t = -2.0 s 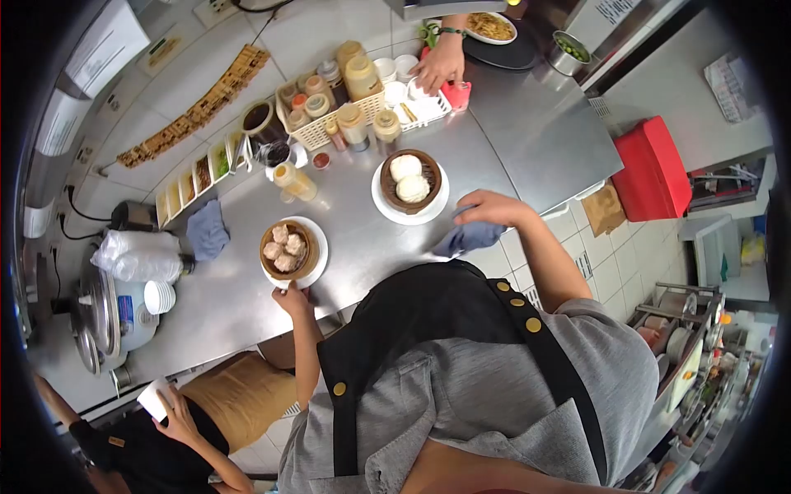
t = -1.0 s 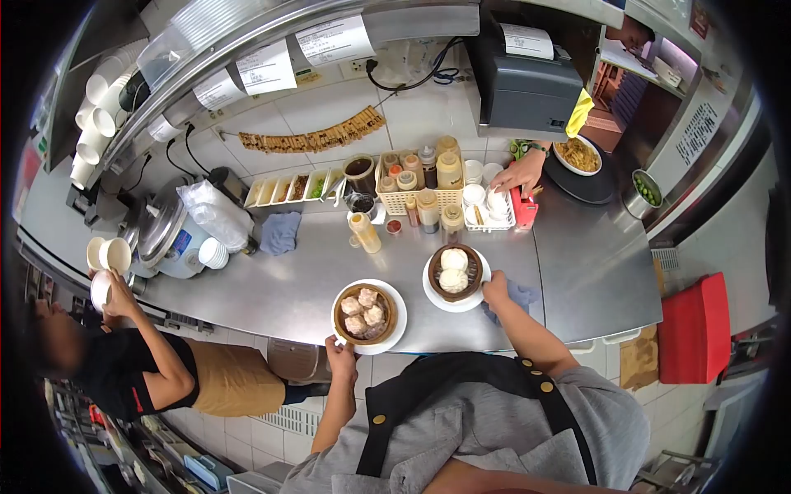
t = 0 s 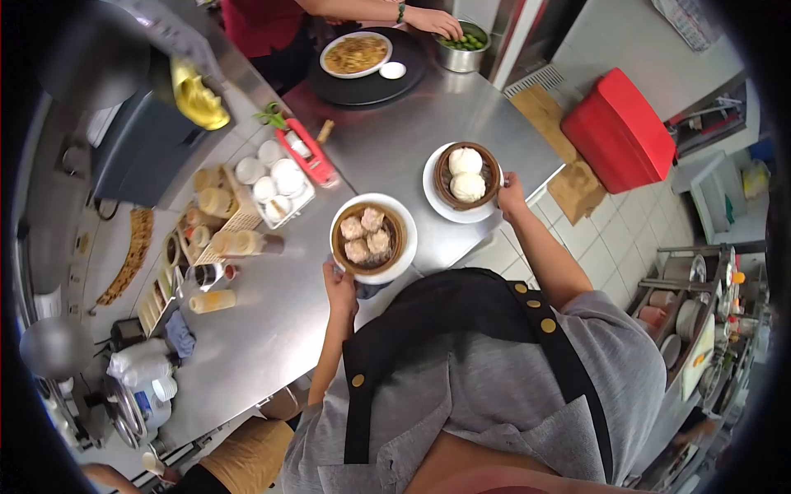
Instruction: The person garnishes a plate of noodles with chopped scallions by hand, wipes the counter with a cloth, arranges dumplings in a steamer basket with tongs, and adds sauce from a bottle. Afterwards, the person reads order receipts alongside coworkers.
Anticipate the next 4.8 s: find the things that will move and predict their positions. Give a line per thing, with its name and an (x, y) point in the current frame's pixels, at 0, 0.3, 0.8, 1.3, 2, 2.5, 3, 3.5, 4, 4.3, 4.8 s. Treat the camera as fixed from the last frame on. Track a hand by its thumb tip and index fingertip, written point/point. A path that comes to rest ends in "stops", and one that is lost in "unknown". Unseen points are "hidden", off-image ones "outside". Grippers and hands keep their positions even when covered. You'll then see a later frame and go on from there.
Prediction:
white plate with bamboo steamer of dumplings: (372, 238) (400, 186) (407, 170) (407, 169) (407, 169) (407, 169) (407, 169) (407, 169) (401, 154) (400, 147) (400, 147)
white plate with bamboo steamer of buns: (463, 179) (482, 154) (469, 132) (464, 132) (464, 132) (464, 132) (464, 132) (464, 132) (459, 119) (456, 110) (456, 110)
wooden clothespin: hidden hidden hidden hidden (141, 245) (191, 243) (508, 153) (500, 132) (495, 115) stops
left hand: (351, 265)/(341, 258) (380, 203)/(370, 200) (371, 193)/(360, 178) (150, 244)/(154, 240) (138, 253)/(142, 247) (205, 239)/(203, 238) (422, 209)/(416, 187) (381, 220)/(371, 214) (403, 186)/(399, 171) (319, 170)/(306, 175) (67, 314)/(64, 317)
right hand: (492, 184)/(497, 177) (507, 157)/(511, 150) (494, 137)/(498, 129) (497, 177)/(511, 168) (531, 216)/(546, 210) (384, 223)/(374, 202) (513, 148)/(516, 140) (508, 131)/(509, 134) (481, 144)/(487, 135) (483, 127)/(488, 121) (452, 124)/(458, 102)

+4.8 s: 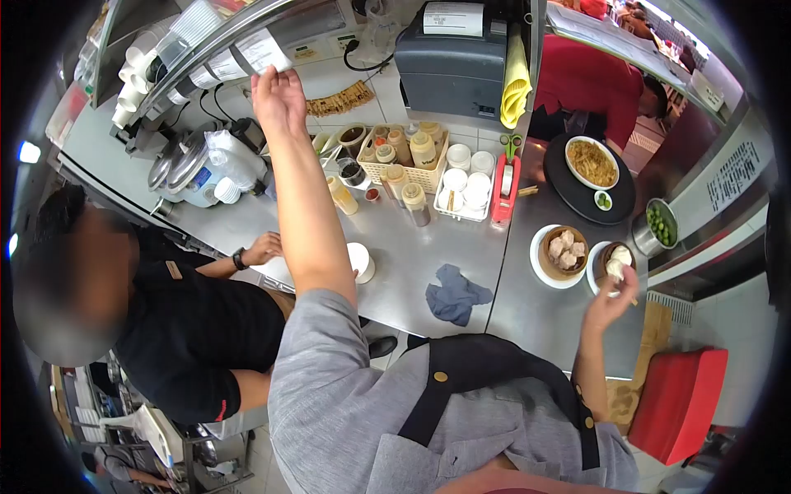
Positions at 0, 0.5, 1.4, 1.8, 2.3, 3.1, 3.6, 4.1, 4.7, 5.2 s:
white order receipt: (265, 54) (450, 243) (479, 304) (480, 304) (475, 305) hidden hidden hidden hidden hidden
white order receipt with black lines: (452, 19) (452, 19) (452, 19) (452, 19) (452, 19) (452, 19) (452, 19) (456, 16) (515, 245) (479, 287)
left hand: (267, 70)/(256, 68) (440, 258)/(423, 242) (454, 329)/(470, 318) (451, 321)/(467, 307) (452, 297)/(461, 266) unknown
right hand: (610, 276)/(627, 267) (452, 272)/(454, 263) (472, 324)/(479, 298) unknown

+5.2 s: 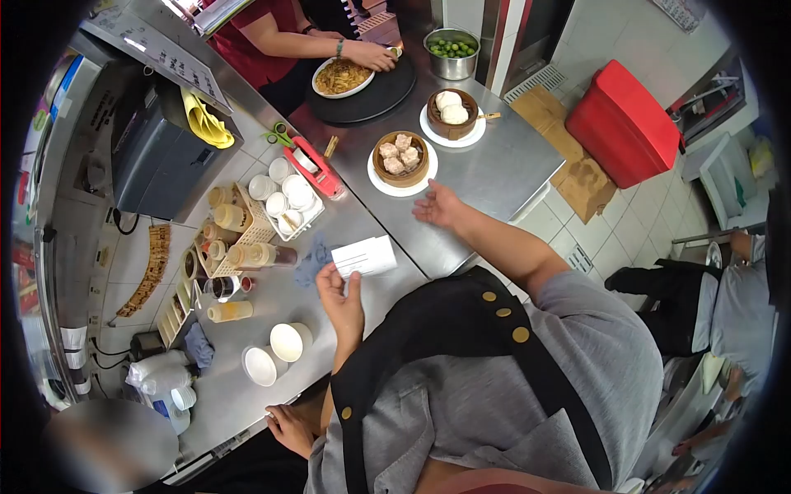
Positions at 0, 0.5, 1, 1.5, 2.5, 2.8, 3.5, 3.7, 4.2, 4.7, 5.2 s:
white order receipt: hidden hidden (73, 343) (74, 334) (72, 268) stops
white order receipt: hidden hidden (75, 360) (75, 360) (75, 360) (81, 362) (69, 306) stops
white order receipt: hidden hidden hidden (79, 394) (79, 394) (79, 394) (79, 394) (79, 394) (83, 385) (73, 349) (268, 275)
white order receipt with black lines: (363, 257) (332, 274) (321, 260) (381, 245) (382, 221) (375, 224) (377, 220) (366, 221) (347, 225) (318, 232) (314, 234)
left hand: (356, 275)/(337, 265) (328, 295)/(307, 290) (297, 287)/(264, 274) (85, 341)/(85, 331) (81, 365)/(85, 322) (86, 356)/(87, 351) (75, 357)/(80, 311) (86, 397)/(88, 357) (96, 377)/(97, 376) (82, 343)/(83, 338) (285, 279)/(250, 260)
right hand: (430, 182)/(422, 196) (469, 134)/(490, 131) (320, 274)/(315, 264) (377, 253)/(373, 247) (376, 229)/(374, 218) (369, 233)/(367, 221) (369, 230)/(369, 217) (360, 231)/(360, 218) (338, 237)/(338, 225) (309, 243)/(309, 229) (305, 252)/(298, 235)

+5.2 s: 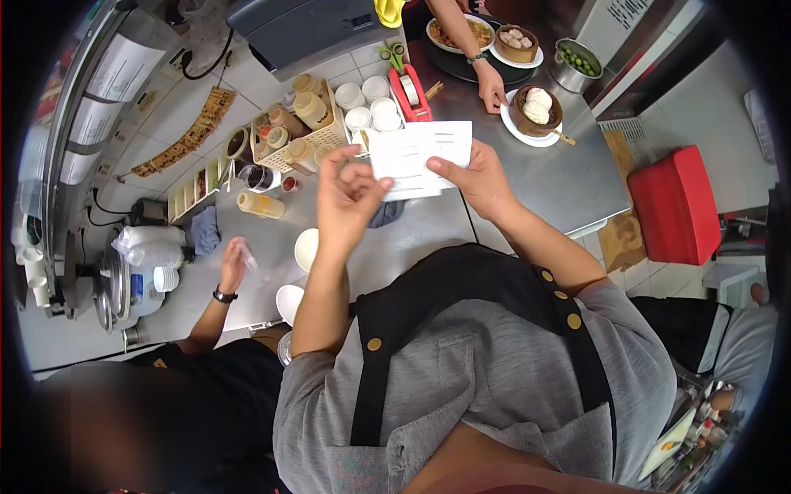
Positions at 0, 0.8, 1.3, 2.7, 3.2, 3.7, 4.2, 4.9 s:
white order receipt: (393, 167) (72, 199) (70, 207) hidden hidden hidden hidden hidden
white order receipt with black lines: (435, 153) (420, 154) (451, 141) (643, 419) hidden hidden hidden hidden
left hand: (386, 184)/(354, 148) (86, 212)/(85, 210) (70, 208)/(67, 208) (619, 408)/(603, 406) (577, 402)/(590, 394) (560, 374)/(566, 362) (548, 362)/(544, 356) (517, 339)/(510, 329)
right hand: (428, 164)/(423, 146) (432, 169)/(425, 153) (469, 156)/(460, 138) (626, 429)/(644, 420) unknown

